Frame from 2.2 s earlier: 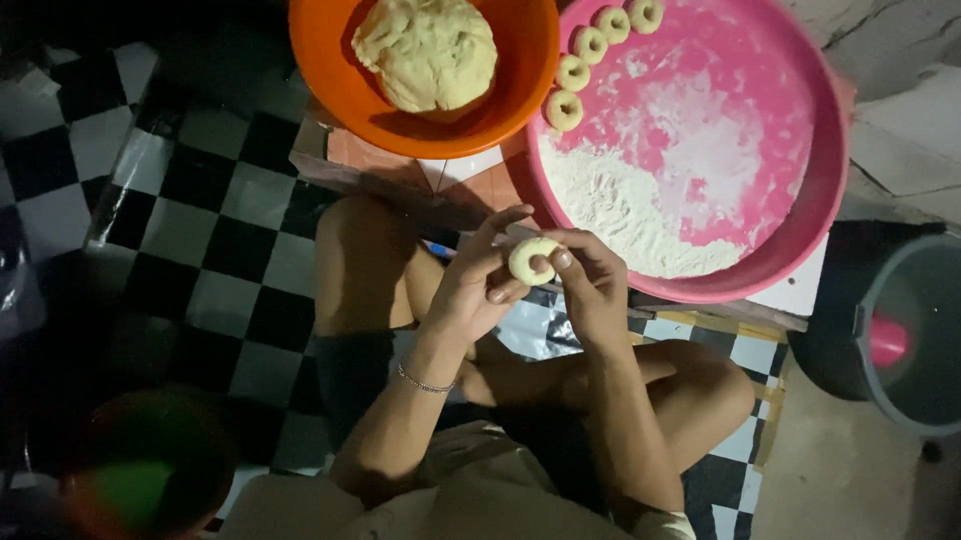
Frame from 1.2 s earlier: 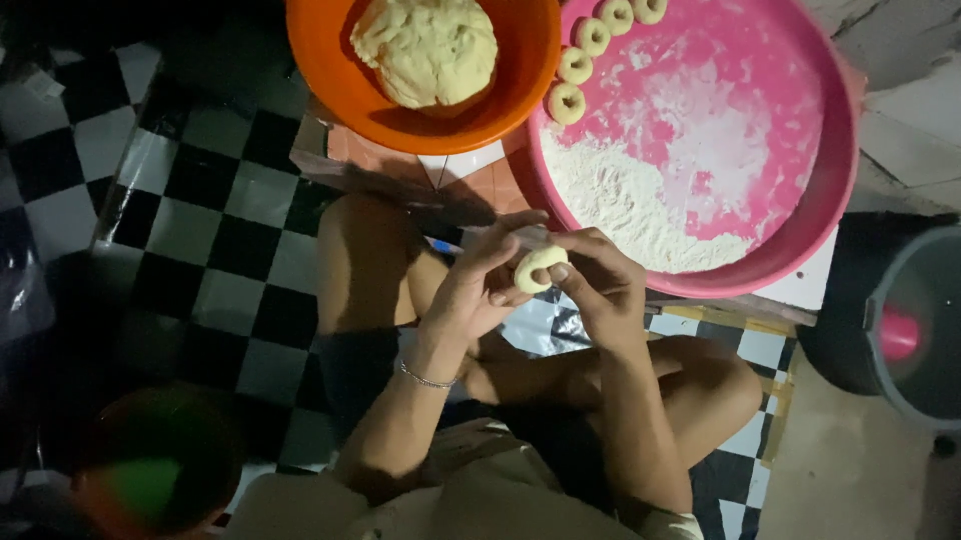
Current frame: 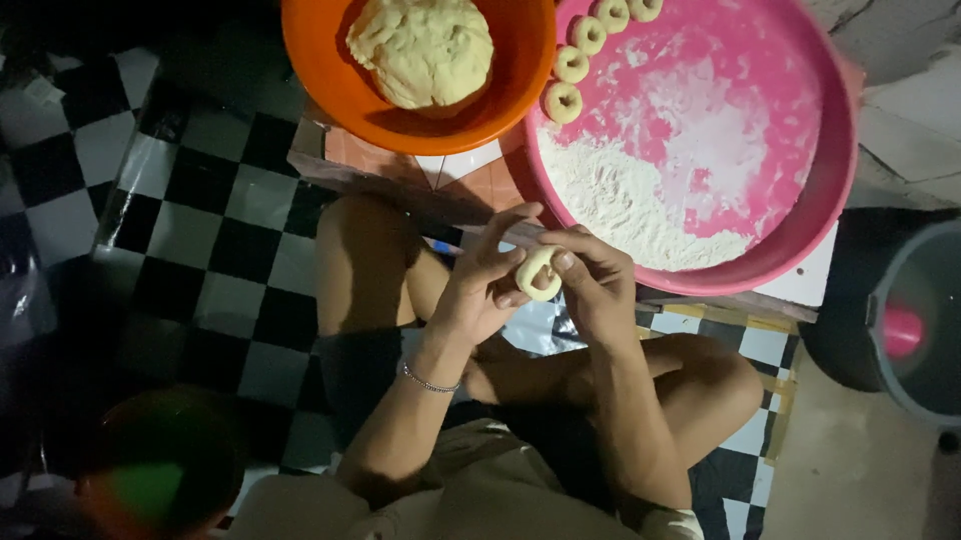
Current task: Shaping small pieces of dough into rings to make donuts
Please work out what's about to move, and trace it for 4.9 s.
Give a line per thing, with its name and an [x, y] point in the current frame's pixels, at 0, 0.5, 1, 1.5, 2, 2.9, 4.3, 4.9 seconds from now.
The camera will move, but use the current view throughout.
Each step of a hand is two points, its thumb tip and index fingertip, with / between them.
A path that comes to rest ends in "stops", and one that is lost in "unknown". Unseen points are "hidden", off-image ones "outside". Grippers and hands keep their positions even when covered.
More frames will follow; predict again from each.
pale dough ring: [541, 273] [533, 257] [541, 263] [541, 275] [537, 257] [551, 245] [549, 268] [535, 263]
left hand: [525, 251]/[533, 208] [516, 253]/[515, 198] [518, 236]/[529, 210] [533, 252]/[537, 214] [509, 242]/[504, 198] [538, 261]/[517, 200] stops
right hand: [557, 253]/[544, 234] [540, 262]/[538, 228] [549, 254]/[542, 229] [545, 265]/[535, 242] [544, 263]/[537, 231] [564, 239]/[555, 218] [562, 258]/[552, 241] [546, 253]/[542, 238]

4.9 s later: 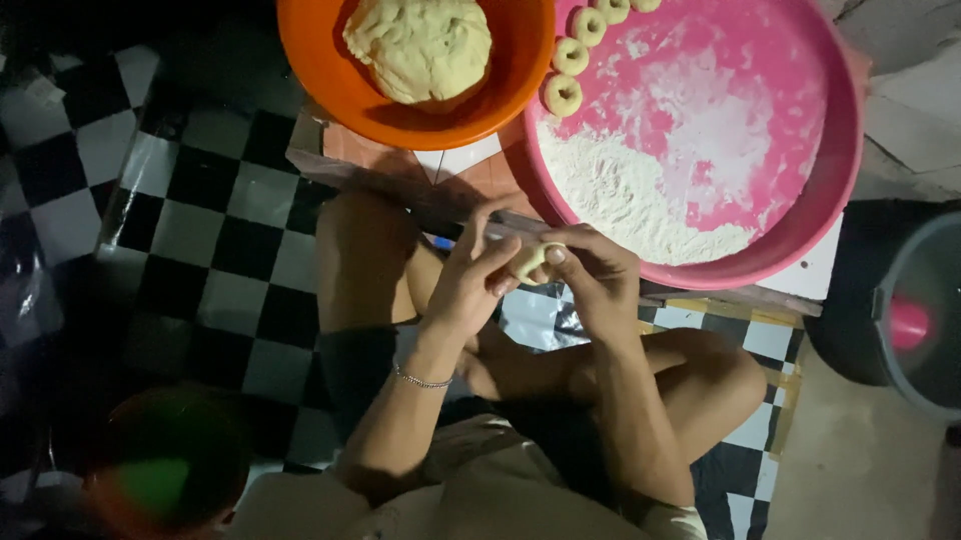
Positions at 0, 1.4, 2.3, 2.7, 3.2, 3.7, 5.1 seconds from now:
left hand: [519, 236]/[517, 191] [527, 251]/[528, 205] [524, 233]/[515, 215] [532, 240]/[525, 222] [519, 240]/[525, 227] [540, 253]/[528, 222] [527, 242]/[527, 205]
right hand: [549, 251]/[545, 236] [567, 235]/[558, 226] [551, 242]/[545, 221] [556, 245]/[556, 214] [567, 236]/[556, 217] [553, 248]/[548, 223] [548, 250]/[546, 209]

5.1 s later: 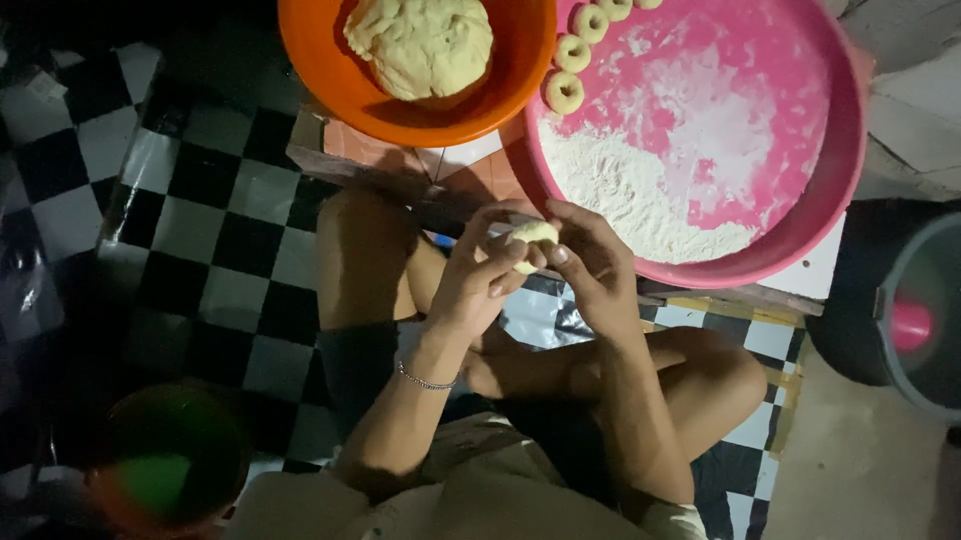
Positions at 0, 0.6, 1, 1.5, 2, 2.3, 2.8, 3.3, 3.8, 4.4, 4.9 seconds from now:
pale dough ring: [533, 245] [542, 267] [554, 273] [536, 257] [533, 256] [529, 255] [539, 256] [553, 243] [542, 239] [553, 245] [545, 248]
left hand: [525, 241]/[525, 203] [529, 249]/[531, 211] [543, 277]/[548, 218] [522, 243]/[521, 209] [514, 233]/[537, 207] [500, 238]/[520, 203] [518, 239]/[524, 201] [538, 259]/[517, 195] [534, 268]/[512, 194] [534, 272]/[530, 198] [513, 247]/[525, 203]
right hand: [546, 249]/[544, 207] [555, 253]/[551, 240] [549, 259]/[559, 252] [547, 256]/[541, 230] [549, 258]/[544, 213] [553, 256]/[538, 235] [552, 253]/[546, 234] [563, 247]/[556, 224] stops

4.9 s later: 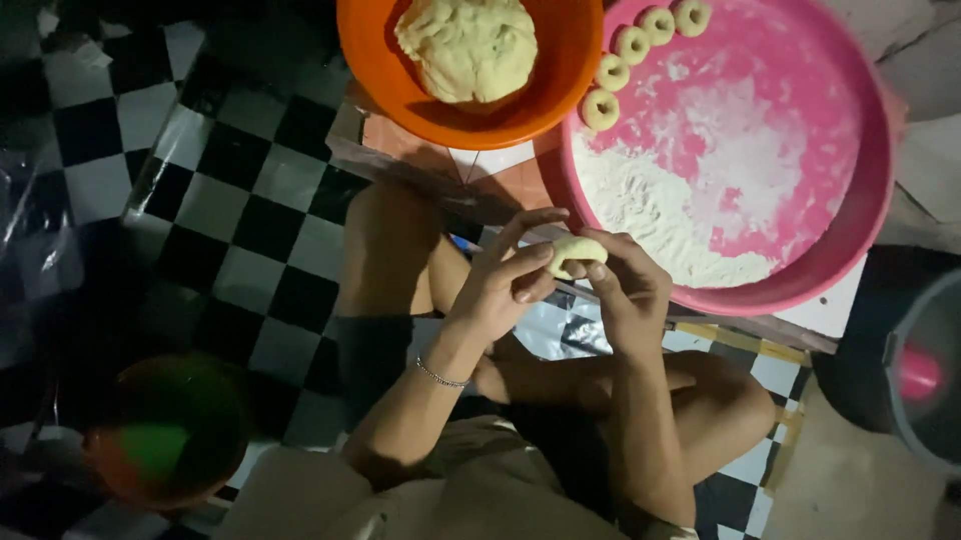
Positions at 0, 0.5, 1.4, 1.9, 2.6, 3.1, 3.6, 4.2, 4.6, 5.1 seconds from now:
pale dough ring: [577, 258] [576, 265] [572, 268] [571, 276] [569, 269] [566, 263] [563, 266] [565, 273] [560, 272] [570, 268]
left hand: [546, 254]/[560, 212] [543, 259]/[560, 215] [546, 258]/[571, 215] [561, 266]/[582, 220] [552, 255]/[566, 210] [541, 253]/[561, 208] [537, 245]/[561, 205] [539, 242]/[562, 208] [541, 247]/[552, 208] [543, 246]/[562, 210]

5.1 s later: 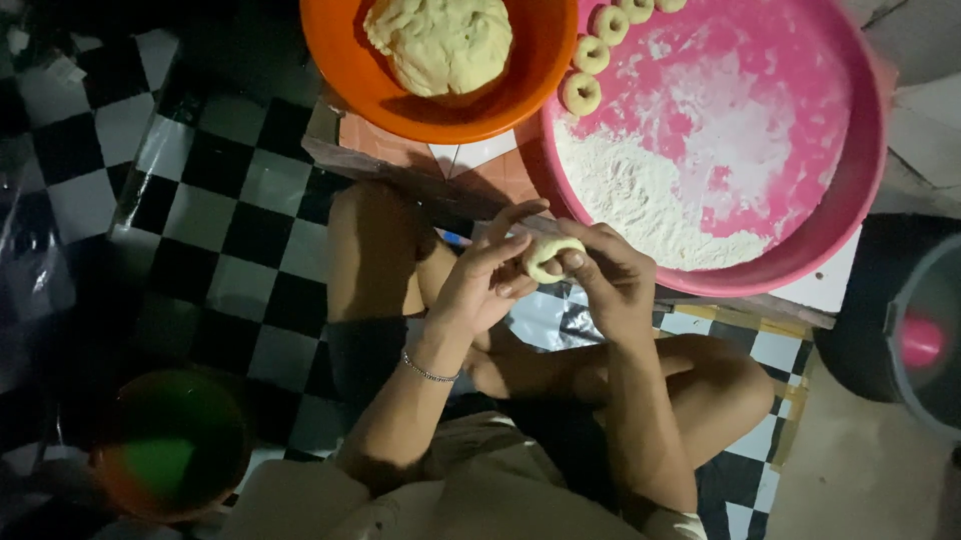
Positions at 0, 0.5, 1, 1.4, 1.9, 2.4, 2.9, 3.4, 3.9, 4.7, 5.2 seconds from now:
left hand: [524, 238]/[541, 200] [528, 246]/[539, 203] [536, 247]/[553, 206] [506, 232]/[532, 186] [526, 242]/[531, 202] [559, 251]/[530, 198] [565, 259]/[555, 241] [545, 242]/[540, 225] [544, 240]/[541, 229] [520, 231]/[536, 216] [538, 238]/[543, 211]
right hand: [568, 255]/[564, 225] [555, 258]/[556, 229] [561, 261]/[555, 240] [550, 266]/[549, 229] [564, 247]/[562, 222] [572, 235]/[565, 221] [575, 236]/[569, 222] [563, 241]/[556, 223] [574, 240]/[562, 209] [567, 246]/[557, 224] [569, 251]/[565, 217]

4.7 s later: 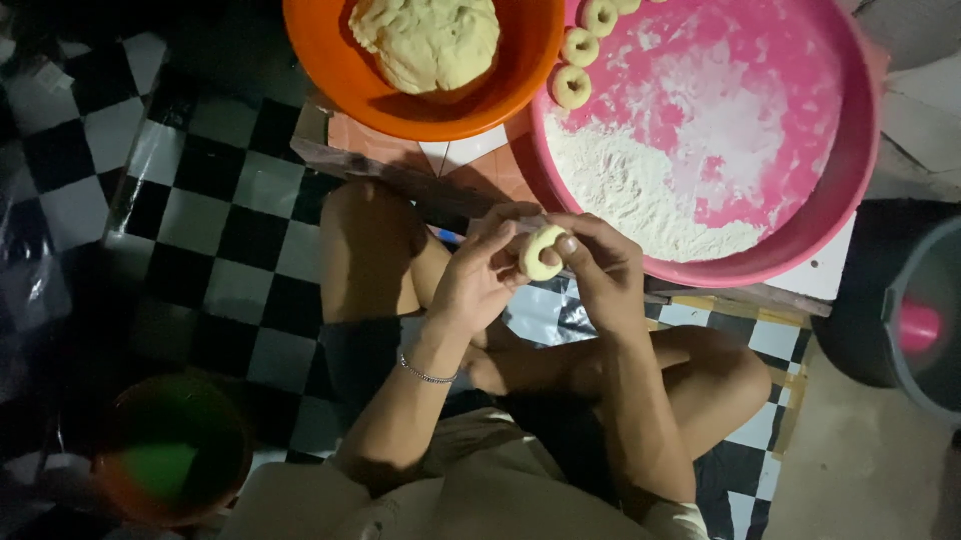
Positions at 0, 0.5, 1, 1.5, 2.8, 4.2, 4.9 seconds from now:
pale dough ring: [544, 252] [546, 252] [538, 250] [543, 251] [537, 251] [552, 236] [706, 13]
left hand: [510, 226]/[527, 211] [529, 232]/[534, 206] [513, 231]/[521, 204] [517, 240]/[529, 198] [510, 243]/[528, 188] [546, 245]/[520, 197] [503, 142]/[479, 143]
right hand: [558, 241]/[548, 218] [561, 246]/[555, 211] [557, 250]/[543, 229] [562, 255]/[551, 222] [558, 263]/[546, 230] [559, 233]/[554, 217] [704, 1]/[703, 3]

